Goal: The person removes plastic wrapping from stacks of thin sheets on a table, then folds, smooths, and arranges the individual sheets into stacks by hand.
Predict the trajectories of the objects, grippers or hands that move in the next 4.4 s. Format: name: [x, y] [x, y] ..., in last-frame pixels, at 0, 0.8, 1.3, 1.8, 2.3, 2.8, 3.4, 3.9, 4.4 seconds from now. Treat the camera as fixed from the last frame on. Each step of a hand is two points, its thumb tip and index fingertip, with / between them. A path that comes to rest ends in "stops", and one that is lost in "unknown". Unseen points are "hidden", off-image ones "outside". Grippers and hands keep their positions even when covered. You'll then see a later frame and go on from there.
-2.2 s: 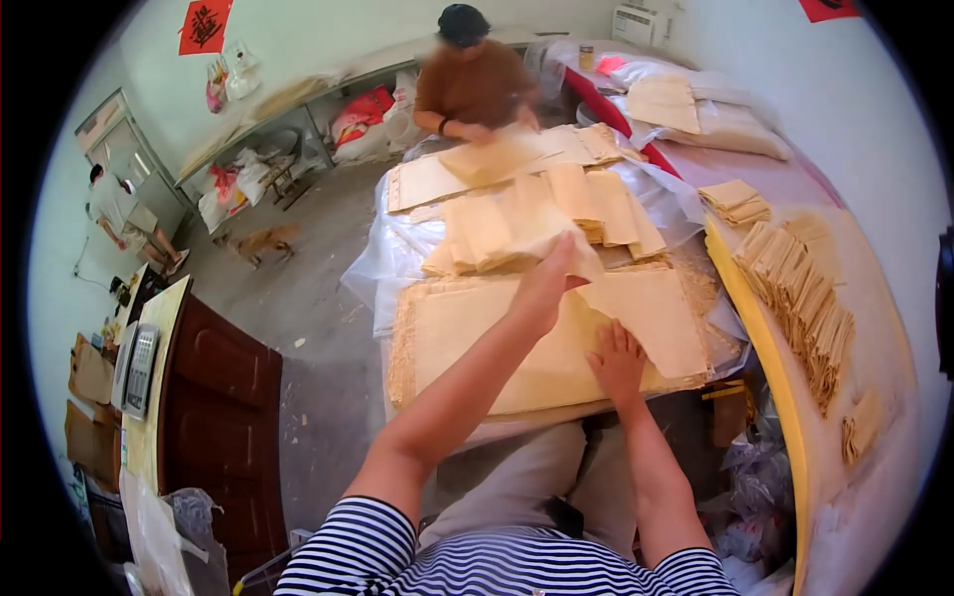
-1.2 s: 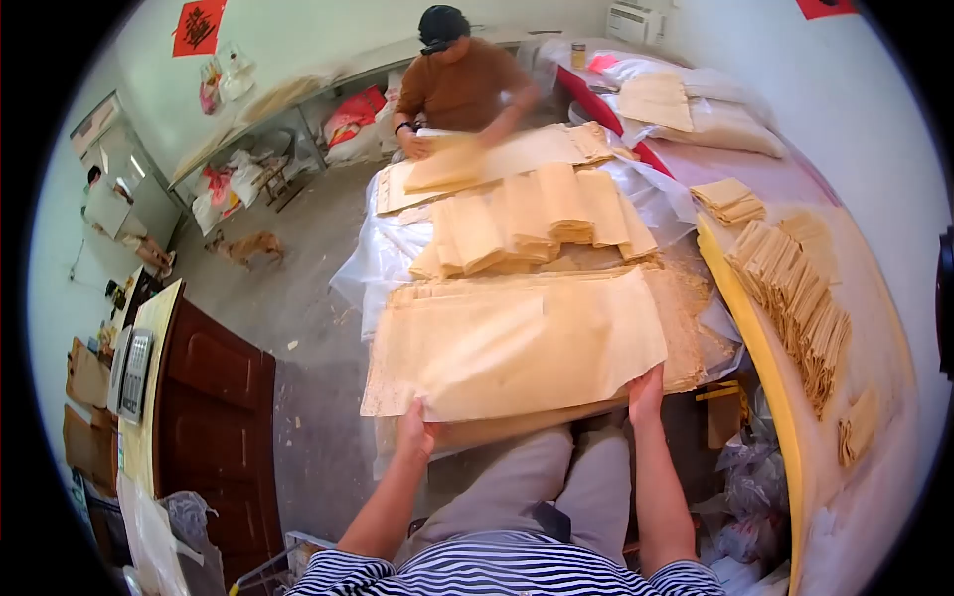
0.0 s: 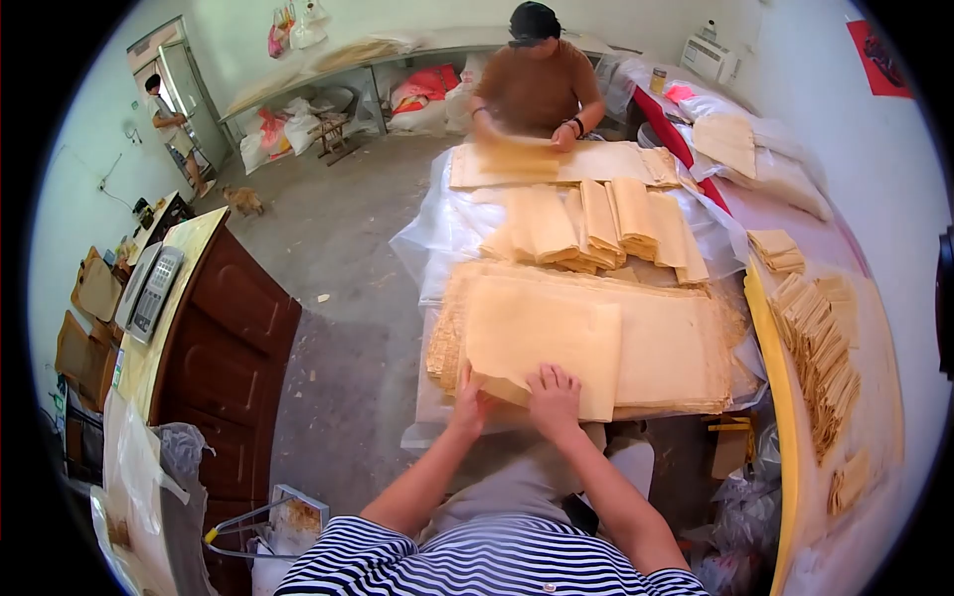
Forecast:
thin tan sheet: [543, 346] [520, 342] [534, 350] [549, 336] [551, 339] [557, 327] [550, 357] stops
left hand: [481, 377]/[475, 361] [489, 404]/[493, 401] [507, 396]/[516, 396] [500, 367]/[486, 345] [534, 391]/[544, 356] [513, 348]/[512, 339] [509, 328]/[504, 328] [550, 359]/[555, 338] [523, 346]/[515, 323]
right hand: [534, 393]/[532, 376] [537, 386]/[524, 375] [543, 410]/[554, 388] [572, 378]/[577, 371] [577, 379]/[599, 354] [590, 381]/[589, 369] [601, 350]/[604, 347] [595, 347]/[603, 326] [592, 363]/[605, 338]

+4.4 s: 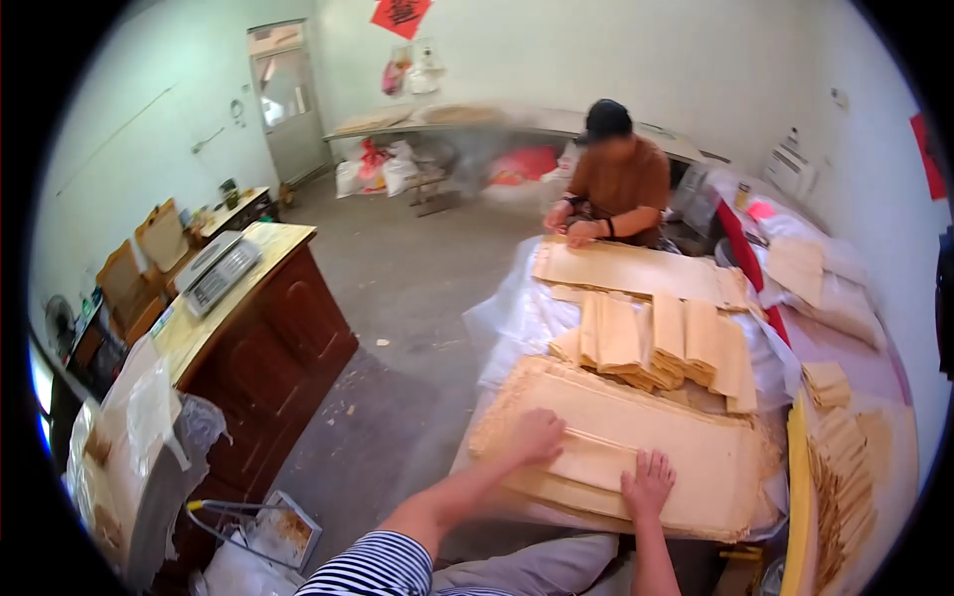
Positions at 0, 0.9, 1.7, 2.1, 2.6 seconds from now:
thin tan sheet: [592, 462] [613, 345] stops
left hand: [566, 446]/[564, 423] [583, 449]/[587, 432] [543, 494]/[560, 465] [544, 490]/[561, 464] unknown
right hand: [626, 475]/[645, 454] [631, 474]/[650, 458] [642, 545]/[656, 526] [633, 556]/[647, 541] [604, 566]/[615, 553]

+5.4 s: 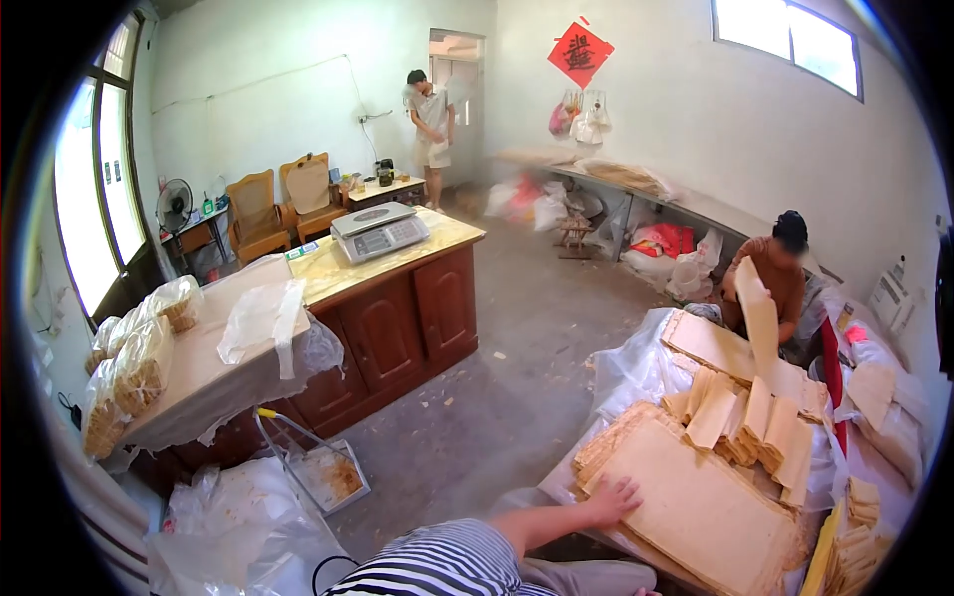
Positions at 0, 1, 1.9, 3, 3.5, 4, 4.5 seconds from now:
thin tan sheet: [693, 504] [693, 504] [696, 494] [728, 505] [713, 466] [726, 488] [765, 465]

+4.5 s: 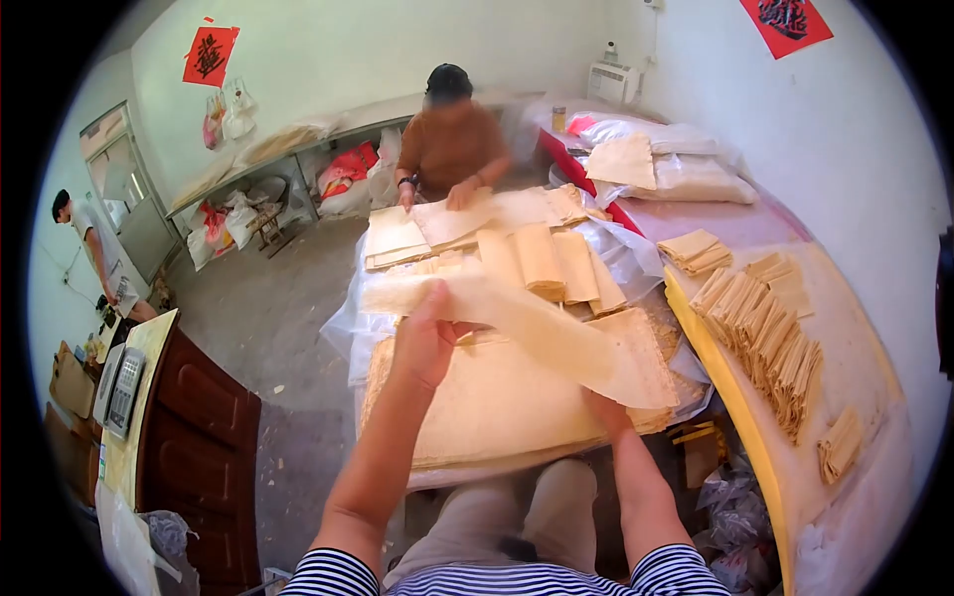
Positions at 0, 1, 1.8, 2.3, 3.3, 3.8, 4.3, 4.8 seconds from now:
thin tan sheet: [522, 325] [450, 406] [440, 395] [426, 402] [444, 416] [457, 410] [455, 415] [440, 323]
left hand: [439, 286]/[464, 280] [353, 434]/[358, 425] [463, 458]/[465, 432] [408, 440]/[399, 421] [445, 435]/[436, 414] [461, 423]/[461, 402] [463, 428]/[453, 389] [432, 398]/[414, 381]
right hand: [581, 385]/[591, 366] [582, 407]/[574, 409] [469, 436]/[461, 418] [437, 459]/[425, 436] [494, 438]/[498, 441] [496, 435]/[497, 429] [496, 435]/[505, 416] [478, 343]/[480, 340]

